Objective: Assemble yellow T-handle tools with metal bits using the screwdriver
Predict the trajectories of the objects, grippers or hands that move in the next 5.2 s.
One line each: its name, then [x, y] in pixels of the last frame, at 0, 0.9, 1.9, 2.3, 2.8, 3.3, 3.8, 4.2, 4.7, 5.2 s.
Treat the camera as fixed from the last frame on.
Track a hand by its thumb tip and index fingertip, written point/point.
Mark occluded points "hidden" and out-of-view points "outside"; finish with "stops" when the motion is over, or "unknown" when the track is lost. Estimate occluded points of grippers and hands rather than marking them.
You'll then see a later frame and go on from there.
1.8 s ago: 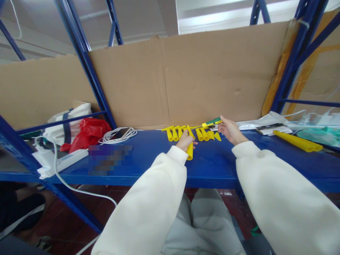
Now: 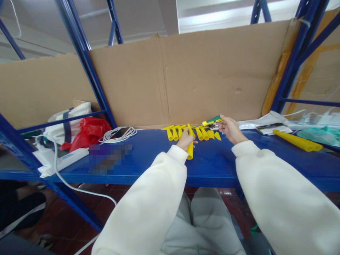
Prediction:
green and yellow screwdriver: [209, 122] [209, 122] [209, 122] [209, 121] [209, 122] [210, 122] [210, 130] [203, 138] [202, 141] [202, 141]
right hand: [216, 113]/[220, 119] [218, 112]/[222, 119] [216, 113]/[222, 118] [215, 113]/[219, 119] [216, 112]/[219, 119] [217, 110]/[222, 119] [214, 119]/[215, 124] [208, 133]/[209, 135] [209, 141]/[208, 140] [209, 142]/[208, 140]

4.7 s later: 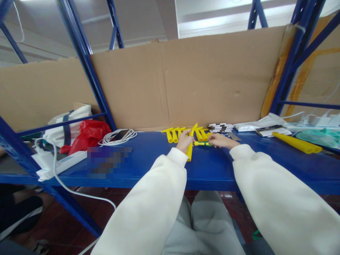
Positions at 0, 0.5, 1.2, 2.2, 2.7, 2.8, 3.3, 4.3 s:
black and white packaging card: hidden hidden [220, 126] [215, 124] [211, 119] [209, 117] [193, 130] [194, 123]
left hand: [193, 139]/[192, 129] [194, 142]/[193, 133] [189, 137]/[193, 135] [190, 136]/[195, 135] [190, 135]/[195, 134] [191, 135]/[195, 133] [193, 130]/[194, 131] [187, 133]/[187, 128]
right hand: [209, 144]/[208, 142] [209, 144]/[208, 142] [213, 139]/[211, 140] [212, 125]/[209, 124] [212, 120]/[211, 121] [211, 119]/[209, 120] [195, 132]/[194, 135] [203, 125]/[203, 127]

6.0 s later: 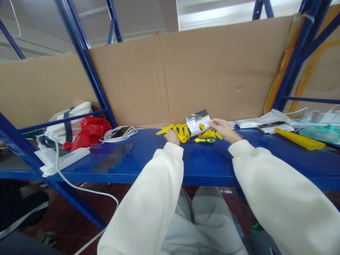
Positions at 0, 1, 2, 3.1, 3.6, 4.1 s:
yellow T-handle scraper: [177, 134] [198, 135] [212, 141] stops
black and white packaging card: [198, 123] [193, 127] [196, 126] [191, 128] [191, 132] [196, 124]
left hand: [171, 128]/[169, 126] [189, 125]/[186, 126] [193, 124]/[192, 126] [186, 128]/[183, 125] [184, 130]/[182, 125] [184, 127]/[183, 121]
right hand: [205, 122]/[208, 125] [200, 126]/[203, 129] [203, 121]/[208, 126] [197, 137]/[200, 131] [197, 138]/[192, 137] [201, 134]/[195, 129]

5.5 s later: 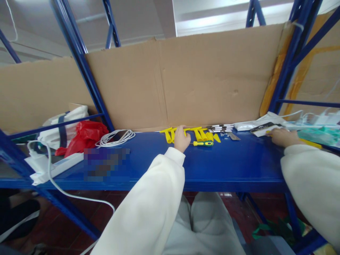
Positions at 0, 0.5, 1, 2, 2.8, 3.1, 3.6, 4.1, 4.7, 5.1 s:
yellow T-handle scraper: [167, 135] [167, 135] [167, 135] [167, 135] [167, 135] [174, 133] [188, 130] [196, 132] [189, 134] [190, 135]
left hand: [186, 134]/[187, 128] [186, 134]/[188, 128] [187, 135]/[190, 131] [181, 139]/[179, 134] [172, 140]/[166, 135] unknown

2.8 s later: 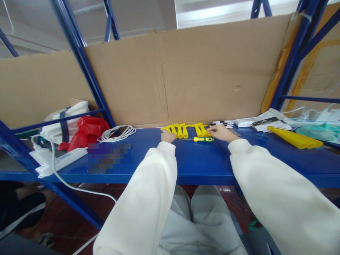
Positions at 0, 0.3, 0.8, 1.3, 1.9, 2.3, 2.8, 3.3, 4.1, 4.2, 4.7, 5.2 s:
yellow T-handle scraper: [168, 130] [174, 129] [188, 125] [196, 128] [190, 130] [190, 131] stops
flat metal blade: [233, 132] [233, 132] [233, 132] [233, 132] [233, 132] [233, 132] [233, 132] [233, 132] [233, 131] [233, 132] [213, 116] [194, 126]
right hand: [210, 132]/[205, 132] [210, 132]/[206, 132] [209, 123]/[207, 119] [208, 122]/[205, 119] [195, 132]/[190, 127] [217, 126]/[214, 127] [230, 133]/[235, 131] [231, 135]/[234, 133] [233, 127]/[236, 127] [236, 124]/[239, 126] [217, 121]/[217, 124] [199, 128]/[201, 131]

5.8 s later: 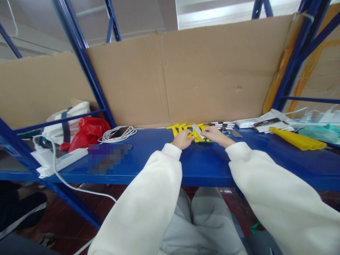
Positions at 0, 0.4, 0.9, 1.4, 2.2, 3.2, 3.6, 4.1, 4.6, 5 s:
flat metal blade: [198, 131] [199, 132] [198, 132] [198, 132] [207, 136] [204, 133] [201, 131] [201, 132] [202, 135] [202, 136]
left hand: [193, 137]/[193, 135] [192, 136]/[193, 134] [192, 136]/[193, 133] [192, 137]/[194, 128] [198, 139]/[204, 135] [195, 138]/[203, 132] [193, 135]/[198, 130] [194, 136]/[199, 133] stops
right hand: [198, 133]/[204, 136] [197, 135]/[205, 136] [198, 136]/[204, 137] [198, 136]/[204, 137] [200, 131]/[206, 133] [206, 128]/[209, 131] [217, 137]/[220, 138] [221, 135]/[221, 134] unknown

